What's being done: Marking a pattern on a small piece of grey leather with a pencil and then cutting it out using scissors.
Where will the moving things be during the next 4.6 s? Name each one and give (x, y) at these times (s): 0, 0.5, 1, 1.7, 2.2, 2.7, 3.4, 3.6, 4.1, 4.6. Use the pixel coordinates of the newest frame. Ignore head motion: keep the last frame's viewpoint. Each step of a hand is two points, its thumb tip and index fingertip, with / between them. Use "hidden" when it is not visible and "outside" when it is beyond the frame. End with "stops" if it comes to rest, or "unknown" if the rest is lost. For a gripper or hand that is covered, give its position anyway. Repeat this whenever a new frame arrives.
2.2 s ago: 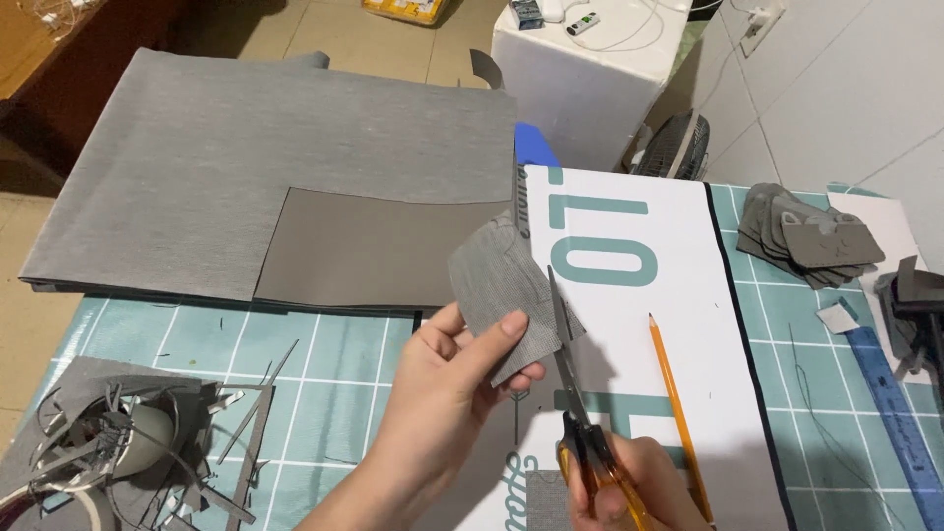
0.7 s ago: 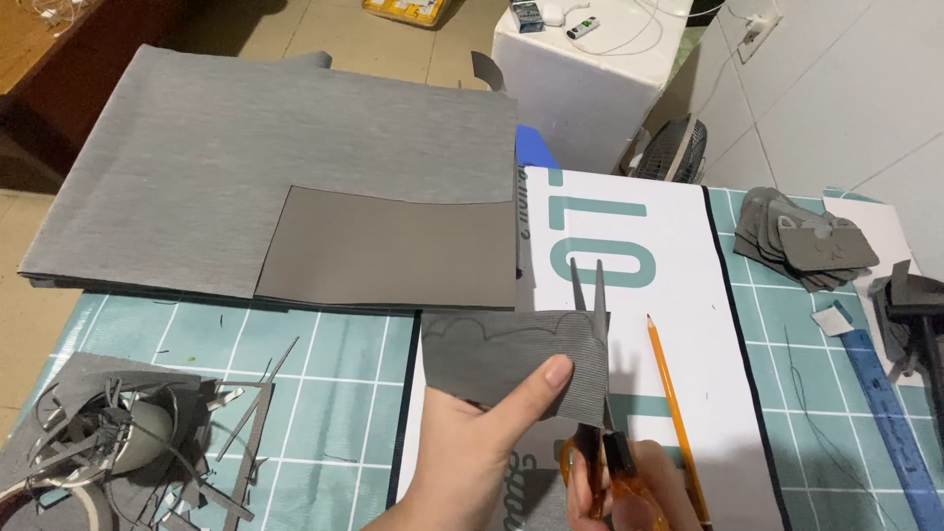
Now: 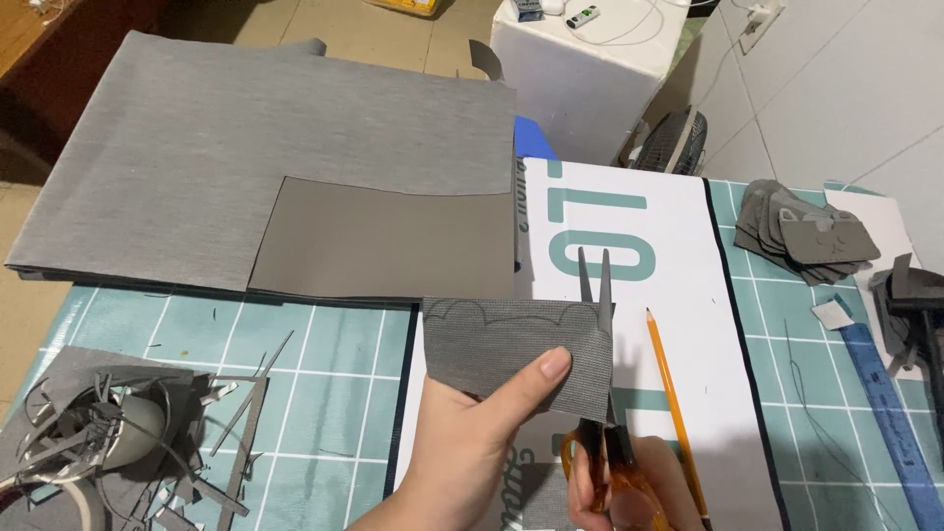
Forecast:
small grey leather piece with pencilled outline: (519, 355) (508, 333) (518, 364) (501, 322) (495, 304) (510, 334) (514, 315) (515, 309) (519, 298) (531, 298)
scissors with orange and black handles: (602, 413) (598, 414) (602, 413) (596, 413) (591, 413) (601, 418) (600, 434) stops
left hand: (558, 356)/(552, 342) (542, 346)/(544, 346) (560, 361)/(553, 366) (538, 346)/(533, 358) (527, 335)/(518, 349) (563, 360)/(561, 364) (549, 356)/(536, 361) (547, 351)/(538, 351) (537, 337)/(529, 343) (543, 342)/(525, 357)
right hand: (613, 456)/(585, 492) (597, 467)/(591, 498) (602, 492)/(586, 493) (586, 501)/(604, 521) (598, 462)/(587, 500) (606, 483)/(588, 504) (602, 492)/(612, 519) (593, 483)/(608, 517) (586, 478)/(605, 518) (593, 488)/(602, 519)

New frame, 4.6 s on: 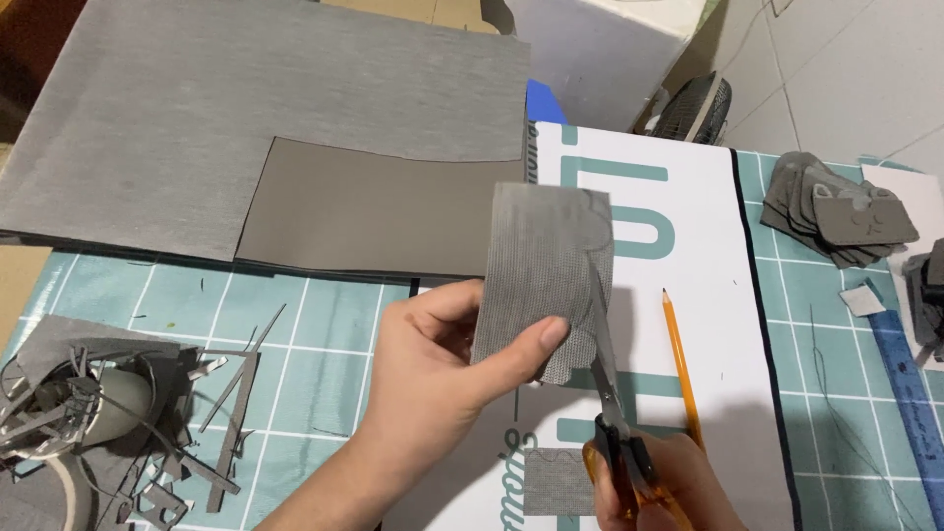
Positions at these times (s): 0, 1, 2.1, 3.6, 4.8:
small grey leather piece with pencilled outline: (546, 280) (548, 288) (554, 304) (559, 286) (599, 292)
scissors with orange and black handles: (614, 417) (607, 428) (590, 441) (590, 422) (623, 407)
left hand: (558, 330)/(537, 345) (533, 304)/(504, 300) (493, 270)/(513, 286) (537, 308)/(537, 269) (571, 329)/(562, 344)
right hand: (601, 478)/(609, 510) (599, 470)/(612, 488) (594, 496)/(590, 477) (605, 486)/(603, 521) (623, 449)/(625, 472)

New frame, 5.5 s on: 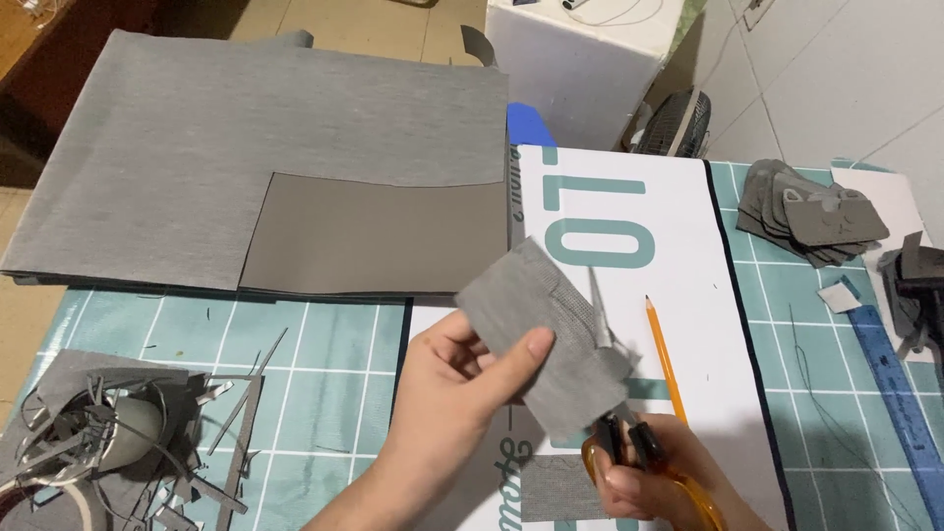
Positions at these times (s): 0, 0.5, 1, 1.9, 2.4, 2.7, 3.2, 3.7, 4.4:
small grey leather piece with pencilled outline: (544, 336) (547, 352) (545, 344) (528, 350) (532, 356) (538, 361) (529, 350) (537, 364) (544, 373)
scissors with orange and black handles: (618, 409) (620, 414) (616, 414) (608, 423) (611, 428) (614, 427) (606, 428) (615, 433) (618, 438)
left hand: (544, 338)/(547, 326) (551, 351)/(520, 379) (549, 346)/(518, 362) (548, 345)/(542, 340) (550, 348)/(544, 346) (558, 353)/(548, 362) (545, 344)/(540, 349) (557, 354)/(552, 354) (555, 355)/(549, 353)
right hand: (604, 465)/(623, 474) (628, 443)/(613, 468) (598, 467)/(621, 482) (590, 476)/(625, 494) (600, 485)/(609, 465) (604, 484)/(613, 468) (592, 479)/(618, 485) (589, 478)/(605, 483) (600, 481)/(594, 454)

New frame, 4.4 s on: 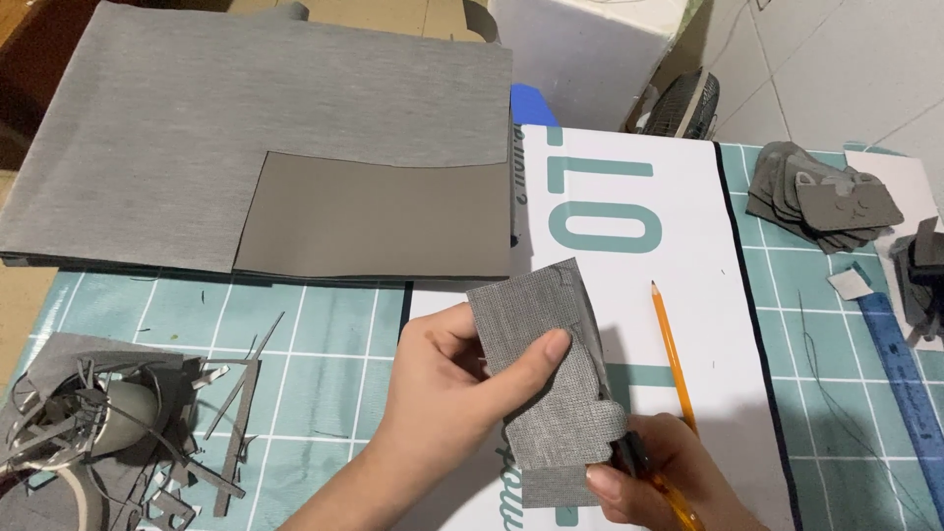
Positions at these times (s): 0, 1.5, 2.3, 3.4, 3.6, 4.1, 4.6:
small grey leather piece with pencilled outline: (546, 363) (539, 324) (537, 326) (536, 336) stops
right hand: (600, 471)/(594, 443) (599, 466)/(597, 468) (591, 467)/(616, 485) (606, 473)/(610, 466) (586, 464)/(609, 474) (594, 462)/(613, 477) (606, 464)/(624, 475)

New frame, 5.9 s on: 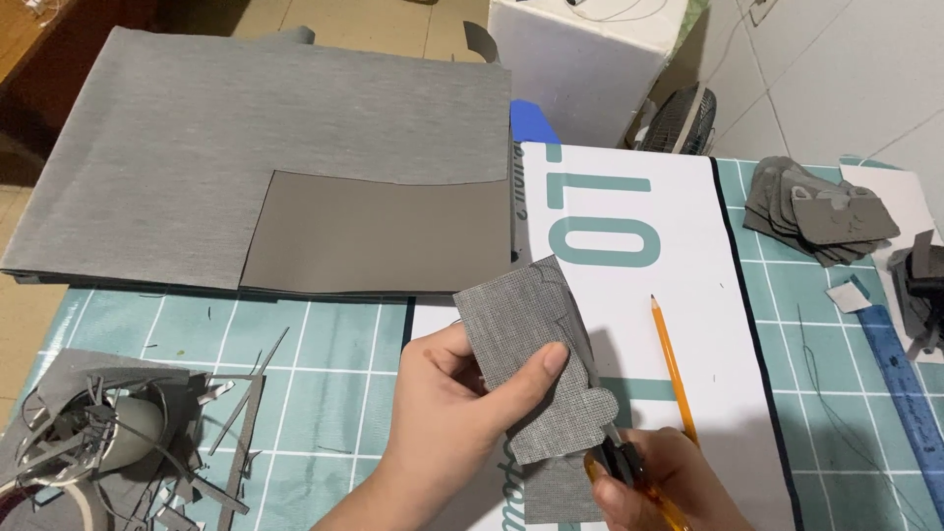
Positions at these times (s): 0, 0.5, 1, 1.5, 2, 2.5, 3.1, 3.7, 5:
small grey leather piece with pencilled outline: (533, 358) (530, 357) (533, 363) (530, 364) (524, 365) (528, 374) (526, 373) (542, 380) (636, 380)
left hand: (557, 355)/(550, 361) (554, 355)/(549, 358) (552, 352)/(541, 369) (549, 351)/(533, 372) (542, 351)/(534, 360) (548, 362)/(538, 367) (546, 361)/(538, 363) (558, 359)/(551, 370) (567, 355)/(580, 378)
right hand: (606, 484)/(608, 481) (597, 474)/(612, 496) (599, 475)/(614, 497) (590, 473)/(620, 503) (580, 479)/(624, 502) (599, 488)/(612, 491) (587, 481)/(611, 506) (590, 475)/(628, 499) (590, 474)/(593, 468)

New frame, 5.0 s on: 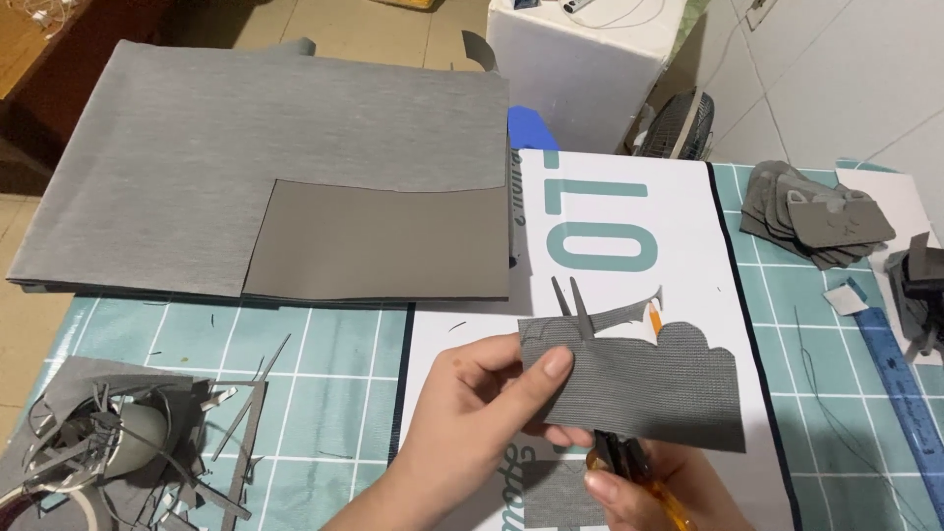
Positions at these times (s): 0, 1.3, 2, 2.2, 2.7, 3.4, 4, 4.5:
small grey leather piece with pencilled outline: (631, 383) (624, 392) (598, 417) (594, 419) (560, 413) (552, 420) (542, 410) (534, 429)
left hand: (564, 360)/(577, 382) (563, 363)/(493, 409) (555, 362)/(514, 395) (553, 361)/(488, 394) (550, 353)/(544, 367) (555, 362)/(536, 381) (551, 354)/(551, 361) (556, 374)/(551, 388)
right hand: (589, 478)/(592, 471) (600, 470)/(598, 455) (596, 499)/(614, 414) (594, 500)/(617, 404) (611, 504)/(616, 464) (587, 501)/(604, 495) (590, 488)/(617, 512) (599, 497)/(608, 508)

